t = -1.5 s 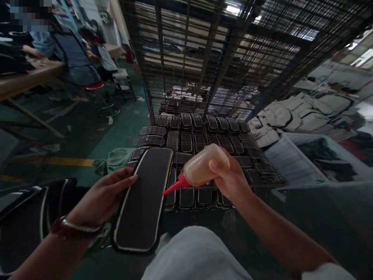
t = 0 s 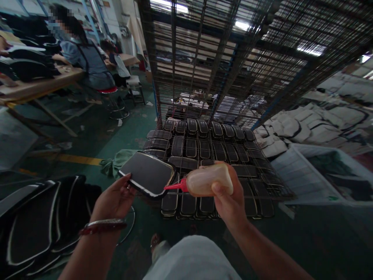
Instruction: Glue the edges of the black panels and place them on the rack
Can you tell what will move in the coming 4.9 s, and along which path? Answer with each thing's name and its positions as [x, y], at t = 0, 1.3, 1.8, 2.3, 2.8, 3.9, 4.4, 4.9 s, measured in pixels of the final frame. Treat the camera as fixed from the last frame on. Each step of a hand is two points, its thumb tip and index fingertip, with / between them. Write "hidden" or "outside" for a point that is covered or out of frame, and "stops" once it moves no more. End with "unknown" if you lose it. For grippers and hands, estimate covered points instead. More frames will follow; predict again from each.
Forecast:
glue squeeze bottle with red nozzle: [205, 180] [187, 180] [196, 191] [236, 145] [235, 149] [222, 175] [220, 185] [215, 166]
black panel with white edging: [147, 173] [161, 167] [165, 191] [160, 202] [159, 205] [165, 198] [163, 188] [172, 182]
left hand: [133, 178]/[129, 171] [164, 200]/[158, 189] [159, 193]/[160, 182] [155, 207]/[163, 192] [154, 211]/[163, 191] [166, 196]/[169, 181] [164, 184]/[166, 172] [170, 184]/[168, 172]
right hand: [213, 182]/[217, 164] [199, 169]/[189, 170] [202, 173]/[191, 174] [247, 141]/[239, 134] [246, 145]/[238, 135] [231, 172]/[226, 161] [231, 186]/[222, 165] [223, 159]/[215, 160]

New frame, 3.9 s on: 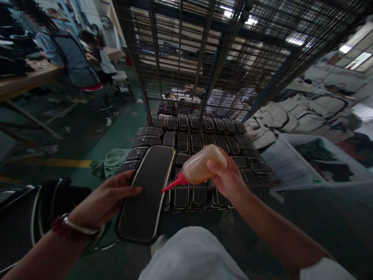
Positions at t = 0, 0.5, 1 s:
glue squeeze bottle with red nozzle: [202, 166] [199, 175] [198, 158]
black panel with white edging: [147, 193] [145, 184] [156, 177]
left hand: [146, 190]/[152, 176] [147, 179]/[149, 167] [153, 179]/[152, 167]
right hand: [208, 161]/[206, 152] [207, 174]/[203, 155] [204, 150]/[199, 153]

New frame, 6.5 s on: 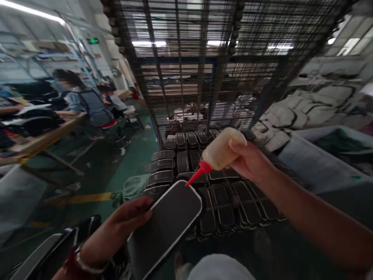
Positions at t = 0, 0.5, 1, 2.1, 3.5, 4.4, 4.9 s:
glue squeeze bottle with red nozzle: [221, 151] [228, 152] [230, 160] [220, 162] [215, 179] [214, 184] [205, 191]
black panel with white edging: [164, 229] hidden hidden [164, 212] [158, 194] [158, 193] [163, 194]
right hand: [227, 141]/[222, 141] [235, 146]/[229, 143] [237, 156]/[228, 145] [226, 155]/[224, 154] [221, 177]/[222, 164] [217, 181]/[217, 167] unknown

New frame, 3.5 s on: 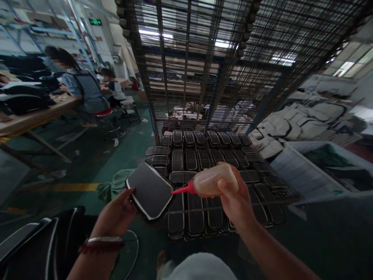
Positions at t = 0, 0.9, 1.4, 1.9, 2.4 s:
glue squeeze bottle with red nozzle: [212, 181] [209, 186] [200, 192] [190, 199] [186, 198]
black panel with white edging: [150, 191] [150, 190] [154, 191] [159, 193] [156, 197]
left hand: [139, 192]/[137, 183] [134, 195]/[130, 187] unknown

